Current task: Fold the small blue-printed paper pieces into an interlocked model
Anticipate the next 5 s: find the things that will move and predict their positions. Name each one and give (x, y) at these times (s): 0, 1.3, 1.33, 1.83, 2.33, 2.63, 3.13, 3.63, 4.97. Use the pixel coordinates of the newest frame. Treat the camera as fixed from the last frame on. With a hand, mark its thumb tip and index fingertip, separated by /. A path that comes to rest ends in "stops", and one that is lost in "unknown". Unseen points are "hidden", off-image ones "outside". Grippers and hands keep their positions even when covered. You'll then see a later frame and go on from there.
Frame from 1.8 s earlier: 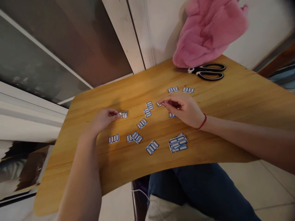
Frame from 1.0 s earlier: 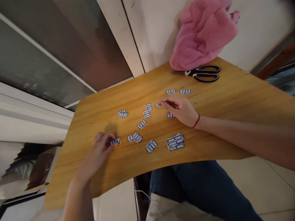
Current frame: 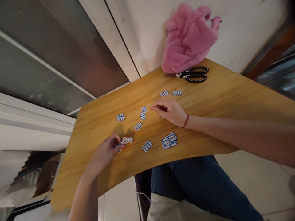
bunch of blue-printed paper pieces: (122, 145) (115, 144) (115, 144) (139, 149) (150, 145) (146, 139) (141, 131) (137, 125) (144, 109)
left hand: (125, 144)/(120, 144) (114, 145)/(113, 144) (114, 144)/(113, 144) (138, 150)/(133, 148) (144, 151)/(147, 158) (149, 154)/(152, 154) (138, 136)/(137, 141) (139, 128)/(135, 123) (141, 107)/(141, 111)
right hand: (153, 109)/(151, 111) (152, 108)/(151, 112) (152, 108)/(151, 112) (152, 108)/(151, 112) (152, 108)/(151, 111) (152, 108)/(151, 110) (152, 109)/(150, 112) (153, 107)/(151, 109) (157, 96)/(155, 99)

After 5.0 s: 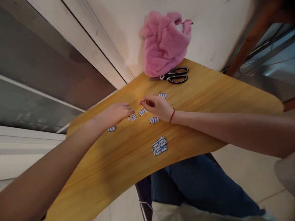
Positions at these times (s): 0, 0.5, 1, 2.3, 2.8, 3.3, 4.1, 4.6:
bunch of blue-printed paper pieces: (131, 117) (136, 114) (140, 111) hidden hidden (158, 120) (145, 118) (137, 120)
right hand: (141, 103)/(140, 106) (146, 92)/(145, 95) (147, 92)/(145, 94) (151, 82)/(149, 86) (150, 82)/(149, 86) (149, 84)/(148, 88) (149, 88)/(147, 91) (137, 120)/(139, 117)

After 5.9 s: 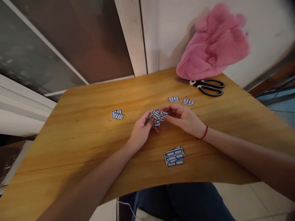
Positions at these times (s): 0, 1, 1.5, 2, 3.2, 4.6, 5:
bunch of blue-printed paper pieces: (158, 117) (153, 117) (153, 117) (152, 115) (150, 115) (158, 112) (159, 110)
blue-printed paper piece: (173, 99) (174, 101) (174, 103) (164, 109) hidden hidden hidden
left hand: (158, 117)/(160, 112) (153, 119)/(152, 103) (152, 121)/(154, 108) (154, 119)/(154, 107) (148, 114)/(151, 107) (156, 119)/(159, 103) (155, 115)/(157, 108)
right hand: (163, 117)/(160, 111) (172, 103)/(173, 103) (172, 106)/(177, 103) (162, 112)/(164, 113) (186, 104)/(192, 101) (157, 114)/(159, 117) (160, 110)/(161, 114)

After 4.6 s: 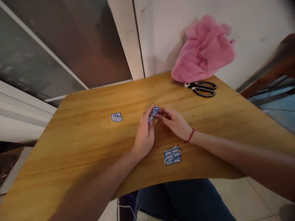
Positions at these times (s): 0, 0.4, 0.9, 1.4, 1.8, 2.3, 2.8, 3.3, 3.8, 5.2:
bunch of blue-printed paper pieces: (154, 114) (156, 112) (157, 113) (156, 119) (156, 119) (157, 119) (157, 123) (156, 121) (157, 119) (157, 121)
left hand: (153, 120)/(155, 105) (152, 116)/(154, 110) (158, 122)/(158, 112) (154, 121)/(158, 117) (152, 119)/(160, 113) (159, 129)/(160, 110) (154, 120)/(160, 117) (149, 116)/(160, 116) (157, 124)/(157, 108) (157, 124)/(160, 116)
right hand: (154, 115)/(156, 118) (157, 111)/(158, 115) (157, 112)/(161, 118) (157, 119)/(156, 123) (158, 119)/(157, 123) (157, 117)/(159, 123) (157, 121)/(155, 125) (157, 120)/(158, 125) (158, 117)/(162, 122) (158, 121)/(157, 124)

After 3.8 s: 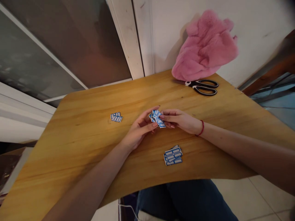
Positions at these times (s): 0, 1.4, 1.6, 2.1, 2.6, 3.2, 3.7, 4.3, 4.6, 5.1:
left hand: (158, 124)/(158, 107) (157, 124)/(160, 116) (155, 121)/(159, 112) (161, 126)/(162, 116) (155, 120)/(161, 119) (156, 122)/(156, 115) (161, 128)/(163, 121) (154, 123)/(155, 122) (156, 124)/(155, 121) (149, 115)/(148, 114)
right hand: (158, 117)/(163, 122) (158, 121)/(158, 124) (158, 119)/(159, 122) (158, 120)/(159, 123) (158, 122)/(160, 126) (157, 122)/(159, 126) (158, 124)/(162, 128) (162, 121)/(160, 121) (160, 123)/(158, 120) (160, 119)/(159, 117)

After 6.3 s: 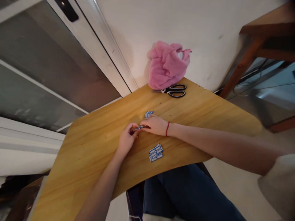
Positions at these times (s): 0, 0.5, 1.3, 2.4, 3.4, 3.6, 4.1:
small stack of blue-printed paper pieces: (139, 128) (140, 129) (141, 129) (147, 121) stops
left hand: (141, 130)/(138, 129) (140, 131)/(140, 130) (141, 132)/(141, 130) (140, 130)/(141, 128) (142, 132)/(145, 130) (143, 133)/(146, 129) (144, 134)/(147, 128)
right hand: (141, 130)/(142, 128) (142, 130)/(143, 129) (143, 131)/(143, 129) (149, 119)/(153, 122) (149, 118)/(152, 120) (149, 117)/(151, 120) (147, 116)/(150, 109)

